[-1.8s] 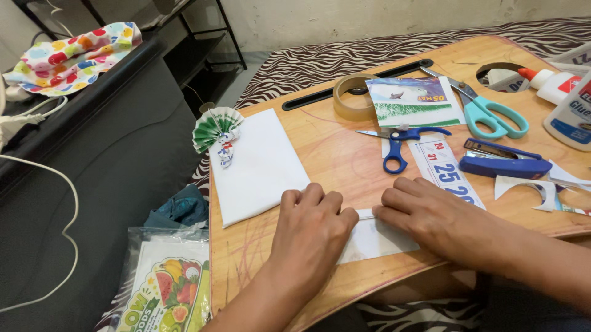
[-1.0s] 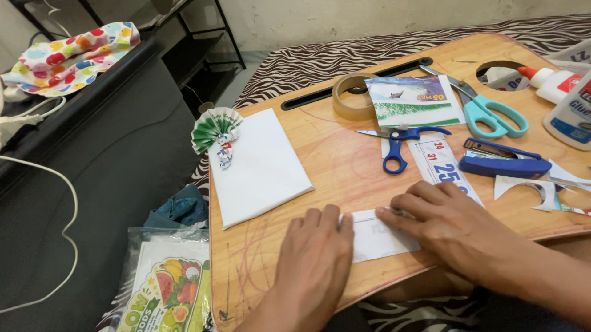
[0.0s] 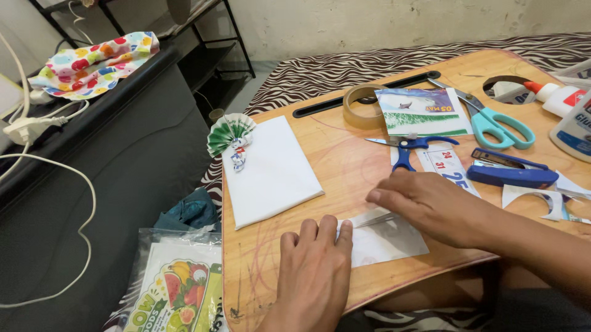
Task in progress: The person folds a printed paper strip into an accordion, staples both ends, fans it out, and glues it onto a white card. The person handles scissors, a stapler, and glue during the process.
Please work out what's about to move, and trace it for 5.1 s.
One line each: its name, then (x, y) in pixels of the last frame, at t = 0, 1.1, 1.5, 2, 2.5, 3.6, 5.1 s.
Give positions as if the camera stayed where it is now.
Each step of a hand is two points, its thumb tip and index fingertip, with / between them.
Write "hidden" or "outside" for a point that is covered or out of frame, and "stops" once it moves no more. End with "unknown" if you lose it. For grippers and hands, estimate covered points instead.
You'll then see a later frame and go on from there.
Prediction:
printed paper strip folded into an accordion: (380, 238) (384, 241) (383, 207) (378, 209) (378, 209) (386, 207) (393, 241)
left hand: (341, 255)/(343, 222) (371, 221)/(369, 214) (367, 205)/(366, 201) (361, 233)/(366, 230) (366, 223)/(359, 225) (370, 227)/(377, 229) (365, 231)/(362, 225)
right hand: (378, 200)/(375, 199) (398, 225)/(398, 215) (398, 203)/(400, 193) (400, 237)/(392, 223) (391, 219)/(404, 214) (418, 255)/(392, 222) (399, 226)/(396, 225)

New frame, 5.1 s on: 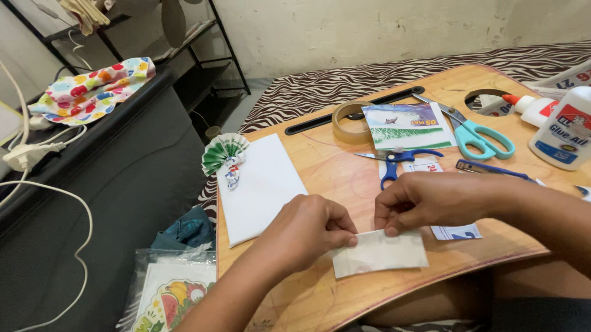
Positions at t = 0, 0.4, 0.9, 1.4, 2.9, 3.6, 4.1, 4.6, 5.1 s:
printed paper strip folded into an accordion: (379, 252) (368, 240) (369, 238) (367, 237) (367, 240) (364, 242) (361, 209) (367, 227) (367, 228)
left hand: (351, 243)/(348, 238) (339, 230)/(336, 235) (343, 236)/(346, 231) (338, 249)/(338, 247) (346, 235)/(349, 236) (349, 232)/(352, 222) (343, 219)/(347, 217) (356, 236)/(353, 236) (352, 237)/(342, 232)
right hand: (384, 237)/(382, 236) (386, 226)/(384, 218) (388, 236)/(382, 224) (399, 242)/(387, 231) (378, 239)/(382, 231) (375, 236)/(368, 229) (381, 214)/(385, 210) (381, 236)/(381, 228) (379, 232)/(401, 226)

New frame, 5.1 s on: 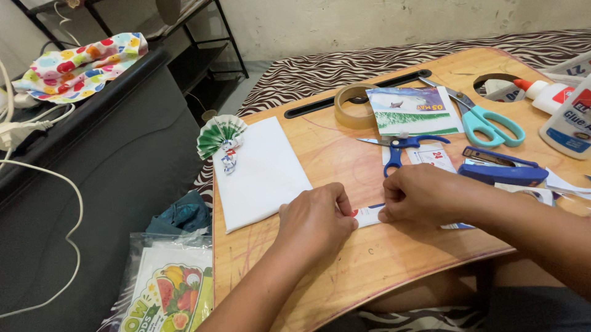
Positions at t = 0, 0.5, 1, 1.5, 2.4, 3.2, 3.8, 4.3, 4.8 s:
left hand: (353, 225)/(343, 219) (353, 225)/(345, 212) (350, 227)/(337, 214) (339, 220)/(359, 211) (365, 220)/(360, 213) (351, 216)/(348, 215) (341, 214)/(345, 214) (339, 228)/(338, 230) (345, 228)/(357, 202)
right hand: (380, 220)/(403, 214) (383, 217)/(385, 194) (397, 255)/(380, 215) (400, 241)/(385, 224) (389, 221)/(383, 214) (385, 216)/(386, 208) (404, 227)/(397, 216) (404, 231)/(396, 218) (420, 244)/(396, 206)

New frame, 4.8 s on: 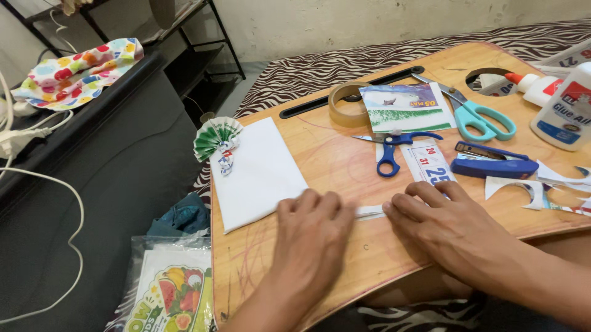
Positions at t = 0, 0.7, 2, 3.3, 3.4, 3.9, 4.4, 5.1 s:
printed paper strip folded into an accordion: (369, 212) (370, 218) (376, 214) (383, 211) (381, 213) (367, 217) (352, 219) (364, 218)
left hand: (339, 226)/(351, 201) (356, 218)/(356, 219) (352, 221)/(357, 217) (362, 212)/(361, 214) (359, 212)/(357, 212) (361, 219)/(346, 211) (328, 224)/(322, 210) (354, 212)/(351, 212)
right hand: (415, 241)/(391, 204) (379, 221)/(376, 207) (397, 221)/(396, 210) (400, 210)/(406, 201) (398, 212)/(405, 201) (389, 231)/(372, 209) (406, 247)/(376, 213) (379, 218)/(375, 211)

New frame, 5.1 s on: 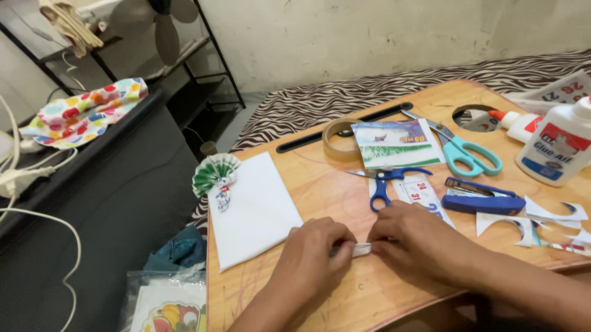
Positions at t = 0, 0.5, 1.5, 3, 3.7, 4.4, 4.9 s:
printed paper strip folded into an accordion: (362, 249) (377, 238) (410, 220) (405, 190) (399, 180) (401, 184) (407, 188)
blue stapler: (482, 199) (482, 199) hidden (438, 204) (473, 160) (431, 200) (442, 198)
left hand: (351, 243)/(349, 243) (374, 243)/(371, 232) (402, 222)/(399, 218) (399, 201)/(398, 193) (383, 187)/(379, 183) (393, 188)/(387, 188) (398, 190)/(393, 185)
right hand: (377, 249)/(373, 241) (392, 241)/(395, 243) (417, 209)/(426, 223) (428, 231)/(420, 184) (464, 183)/(457, 147) (419, 216)/(417, 194) (429, 223)/(410, 178)

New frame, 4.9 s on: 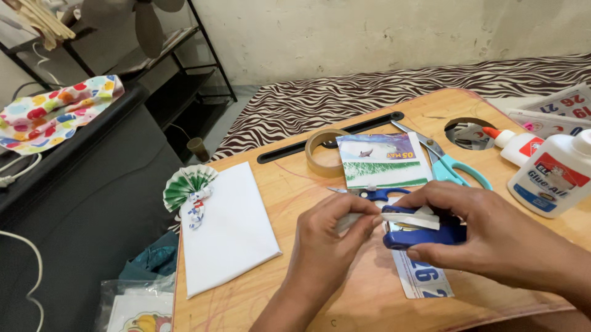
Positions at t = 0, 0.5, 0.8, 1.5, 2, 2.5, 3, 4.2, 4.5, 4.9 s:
printed paper strip folded into an accordion: (386, 217) (378, 208) (381, 211) (382, 222) (382, 220) (383, 220) (382, 222) (344, 213) (338, 215) (338, 219)
blue stapler: (423, 231) (457, 204) (418, 225) (423, 231) (422, 229) (423, 229) (425, 231) (448, 203) (422, 234) (423, 236)
left hand: (377, 219)/(372, 213) (370, 216)/(365, 210) (375, 222)/(373, 211) (385, 229)/(365, 220) (379, 225)/(373, 217) (381, 225)/(376, 219) (382, 228)/(375, 220) (332, 201)/(328, 187) (325, 204)/(311, 188) (326, 205)/(311, 185)
right hand: (409, 256)/(392, 202) (437, 228)/(437, 182) (417, 251)/(402, 204) (421, 256)/(406, 215) (422, 254)/(406, 210) (421, 253)/(402, 211) (423, 253)/(406, 219) (431, 222)/(438, 192) (414, 251)/(415, 216) (396, 249)/(386, 193)

